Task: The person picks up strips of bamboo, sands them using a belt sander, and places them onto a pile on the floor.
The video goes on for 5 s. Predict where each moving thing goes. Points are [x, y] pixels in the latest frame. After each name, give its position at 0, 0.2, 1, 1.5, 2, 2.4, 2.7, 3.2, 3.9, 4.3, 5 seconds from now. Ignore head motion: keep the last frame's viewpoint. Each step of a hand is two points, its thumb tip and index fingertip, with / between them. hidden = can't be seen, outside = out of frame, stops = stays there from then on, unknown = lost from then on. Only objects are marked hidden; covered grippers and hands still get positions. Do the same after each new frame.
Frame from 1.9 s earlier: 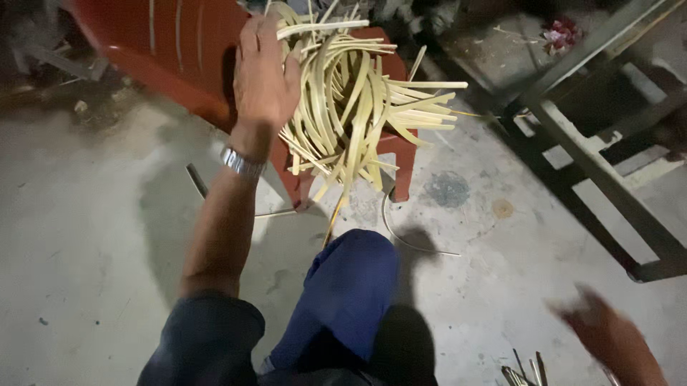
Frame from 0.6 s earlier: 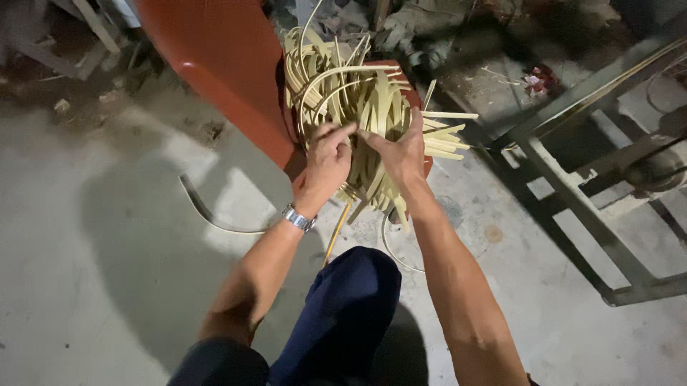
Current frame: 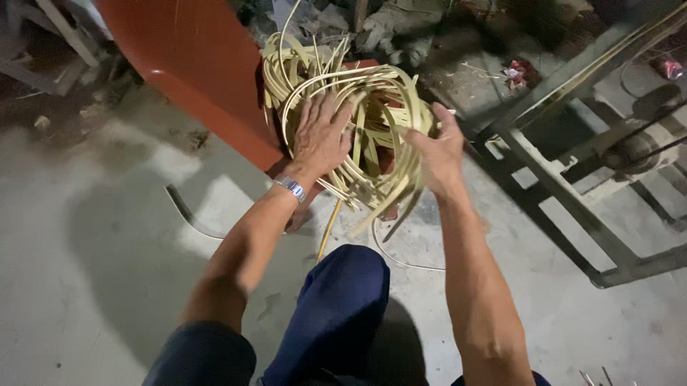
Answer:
bundle of curved bamboo strips: [408, 139] [475, 141] [590, 164] [575, 245] [548, 245] [493, 263] [484, 270] [510, 258] [521, 268] [529, 268] [620, 347]
single bamboo strip: hidden hidden hidden hidden hidden hidden hidden hidden hidden [476, 250] [430, 73]
left hand: [350, 135]/[355, 98] [338, 128]/[349, 111] [330, 107]/[332, 79] [304, 95]/[289, 49] [453, 209]/[460, 197] [503, 249]/[511, 256] [491, 257]/[499, 258] [514, 261]/[522, 262] [511, 265]/[523, 276] [495, 241]/[498, 246] [397, 120]/[388, 137]
right hand: [405, 132]/[436, 103] [466, 147]/[492, 119] [579, 182]/[592, 150] [571, 264]/[589, 233] [532, 265]/[569, 230] [489, 301]/[522, 259] [482, 306]/[508, 283] [515, 284]/[513, 277] [514, 283]/[519, 272] [523, 271]/[530, 259] [646, 332]/[632, 324]

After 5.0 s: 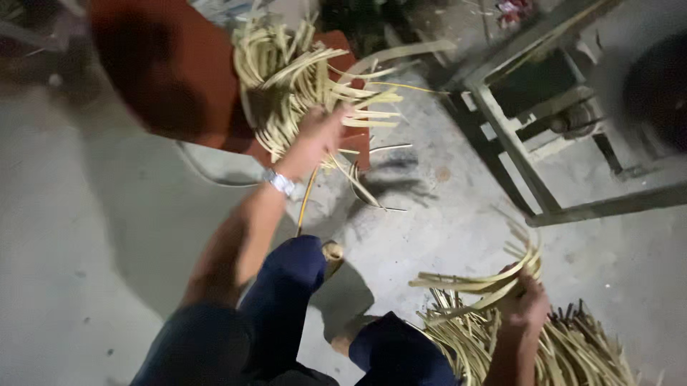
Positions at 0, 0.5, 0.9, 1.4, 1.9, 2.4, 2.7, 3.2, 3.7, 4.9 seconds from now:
bundle of curved bamboo strips: [510, 279] [602, 368] hidden hidden hidden hidden hidden hidden outside outside
left hand: [348, 104]/[343, 116] outside unknown
right hand: [530, 270]/[523, 264] outside/[577, 360] unknown

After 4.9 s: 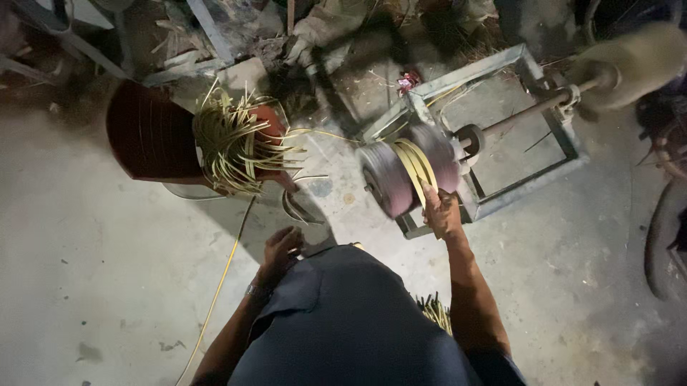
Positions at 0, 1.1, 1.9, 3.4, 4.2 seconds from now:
bundle of curved bamboo strips: [415, 164] [421, 170] [414, 173] [367, 200] [373, 158]
left hand: [292, 232]/[297, 230] [304, 219]/[307, 215] [368, 191]/[369, 174] [303, 230]/[318, 215] [366, 156]/[380, 154]
right hand: [426, 185]/[421, 196] [432, 192]/[425, 202] [423, 197]/[416, 213] [438, 222]/[424, 220] [369, 201]/[363, 199]

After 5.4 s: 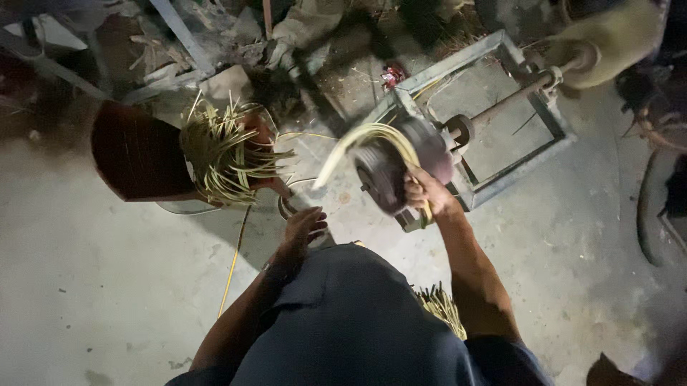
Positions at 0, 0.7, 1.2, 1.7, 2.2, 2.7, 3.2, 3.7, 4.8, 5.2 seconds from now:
bundle of curved bamboo strips: [389, 137] [403, 160] [394, 164] [399, 156] [408, 151] [435, 129] [430, 134] [414, 150] stops
left hand: [317, 210]/[320, 208] [300, 219]/[306, 218] [312, 219]/[314, 216] [410, 169]/[414, 184] [418, 168]/[421, 173] [456, 157]/[457, 151] [452, 150]/[449, 145] [419, 163]/[421, 167] [421, 163]/[428, 166] [417, 166]/[430, 173]
right hand: [407, 168]/[407, 182] [408, 186]/[412, 193] [403, 190]/[411, 194] [411, 181]/[411, 190] [426, 180]/[424, 190] [455, 173]/[447, 182] [452, 168]/[450, 165] [433, 177]/[427, 184] [433, 176]/[434, 175] [430, 176]/[430, 170]

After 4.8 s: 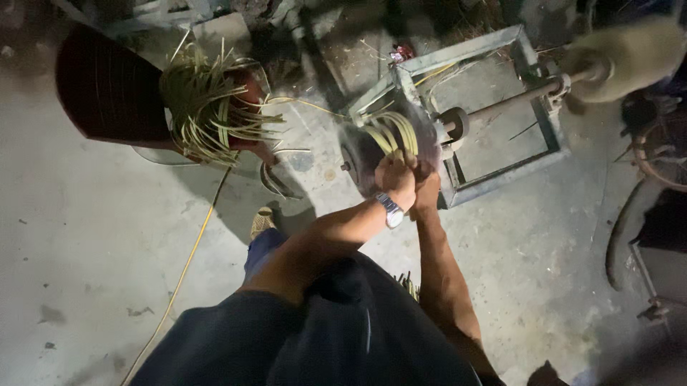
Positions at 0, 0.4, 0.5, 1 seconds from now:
bundle of curved bamboo strips: [395, 135] [392, 134] [385, 137] [398, 109]
right hand: [410, 166]/[412, 165] [406, 165]/[408, 159] [399, 169]/[403, 160] [410, 160]/[412, 150]

